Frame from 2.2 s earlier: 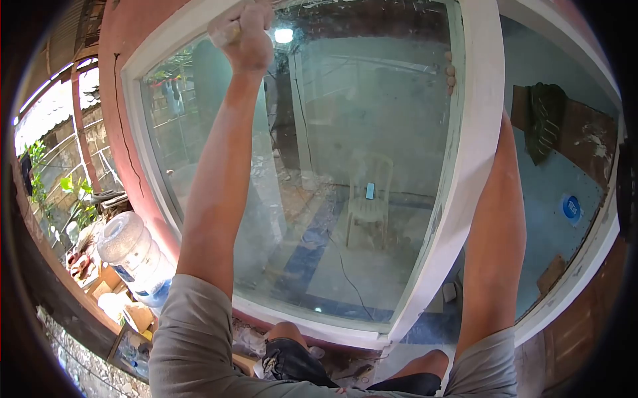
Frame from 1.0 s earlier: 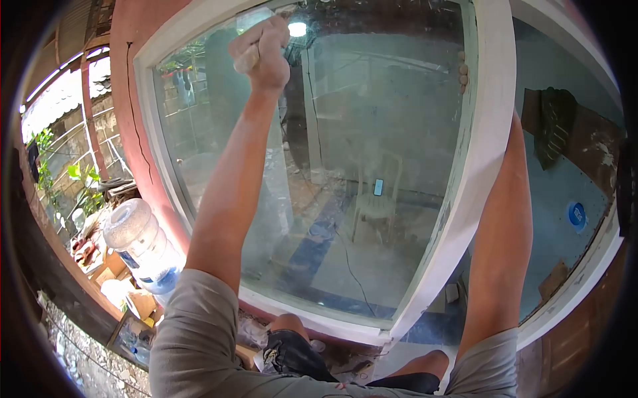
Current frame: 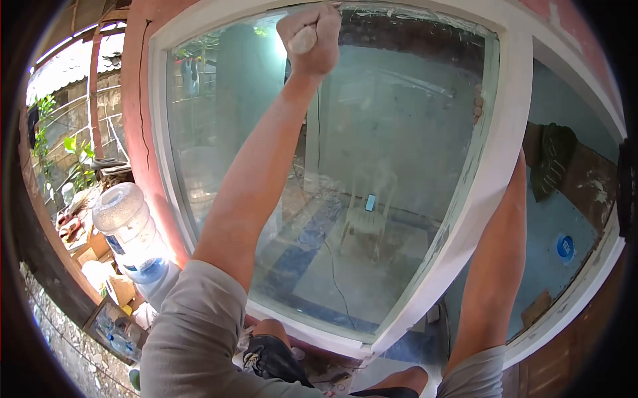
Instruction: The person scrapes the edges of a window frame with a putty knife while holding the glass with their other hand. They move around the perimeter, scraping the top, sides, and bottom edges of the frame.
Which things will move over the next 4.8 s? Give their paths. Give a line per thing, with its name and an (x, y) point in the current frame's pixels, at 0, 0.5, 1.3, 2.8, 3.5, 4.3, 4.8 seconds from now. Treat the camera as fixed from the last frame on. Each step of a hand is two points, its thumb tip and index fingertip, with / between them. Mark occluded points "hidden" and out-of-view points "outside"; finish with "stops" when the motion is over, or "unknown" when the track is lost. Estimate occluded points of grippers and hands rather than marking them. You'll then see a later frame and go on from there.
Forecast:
putty knife with wooden handle: (309, 33) (316, 42) (324, 55) (331, 37) (326, 52) (325, 49) (333, 35)
left hand: (334, 23)/(325, 38) (338, 24)/(332, 40) (345, 38)/(334, 51) (354, 25)/(345, 38) (351, 36)/(339, 51) (347, 29)/(333, 43) (354, 22)/(348, 37)

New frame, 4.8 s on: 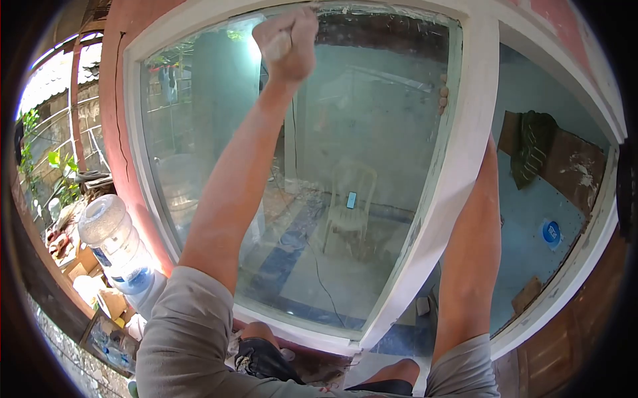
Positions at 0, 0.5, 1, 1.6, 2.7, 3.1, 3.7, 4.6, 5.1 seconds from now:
putty knife with wooden handle: (285, 38) (282, 24) (286, 29) (299, 80) (311, 52) (312, 37) (307, 64) (316, 57) (312, 37)
left hand: (306, 23)/(301, 39) (311, 13)/(302, 28) (309, 20)/(306, 36) (321, 60)/(311, 76) (334, 35)/(320, 49) (335, 17)/(326, 33) (328, 43)/(319, 58) (338, 46)/(325, 58) (337, 27)/(327, 39)

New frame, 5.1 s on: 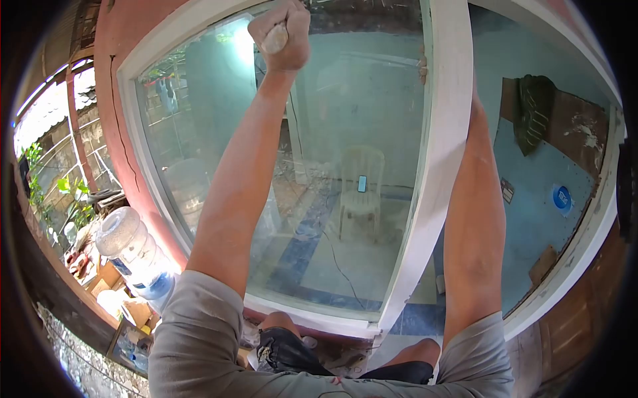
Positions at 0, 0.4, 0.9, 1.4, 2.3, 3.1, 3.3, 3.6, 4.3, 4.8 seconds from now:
putty knife with wooden handle: (280, 32) (267, 20) (306, 53) (297, 51) (275, 33) (316, 44) (321, 68) (319, 28) (312, 23) (332, 41)
left hand: (301, 18)/(294, 30) (297, 11)/(291, 25) (325, 35)/(315, 48) (315, 32)/(309, 43) (299, 19)/(293, 33) (340, 36)/(331, 49) (342, 50)/(331, 63) (340, 17)/(330, 31) (334, 18)/(321, 32) (353, 28)/(335, 39)

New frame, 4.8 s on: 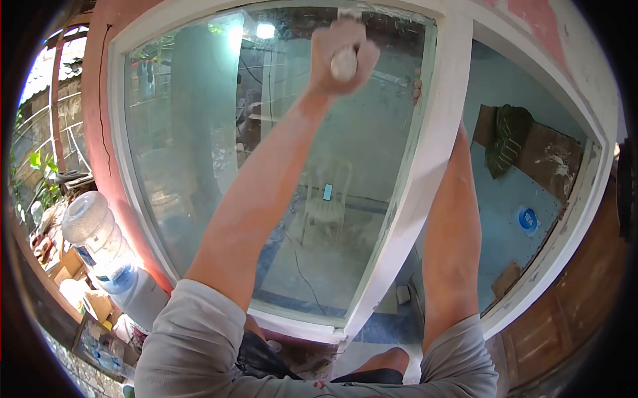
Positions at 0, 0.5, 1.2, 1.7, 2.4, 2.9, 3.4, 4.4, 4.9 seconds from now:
putty knife with wooden handle: (346, 52) (337, 100) (281, 321) (294, 340) (238, 318) (262, 285) (275, 285) (378, 48) (380, 35)
left hand: (368, 44)/(350, 51) (358, 98)/(347, 103) (292, 329)/(282, 329) (303, 341)/(299, 341) (249, 310)/(248, 316) (287, 307)/(272, 300) (288, 293)/(285, 276) (281, 268)/(264, 241) (281, 273)/(270, 245)
right hand: (441, 78)/(417, 73) (439, 76)/(418, 73) (450, 84)/(434, 85) (451, 80)/(439, 83) (442, 84)/(429, 87) (447, 79)/(435, 80) (306, 297)/(317, 285) (368, 65)/(383, 50) (368, 36)/(386, 34)

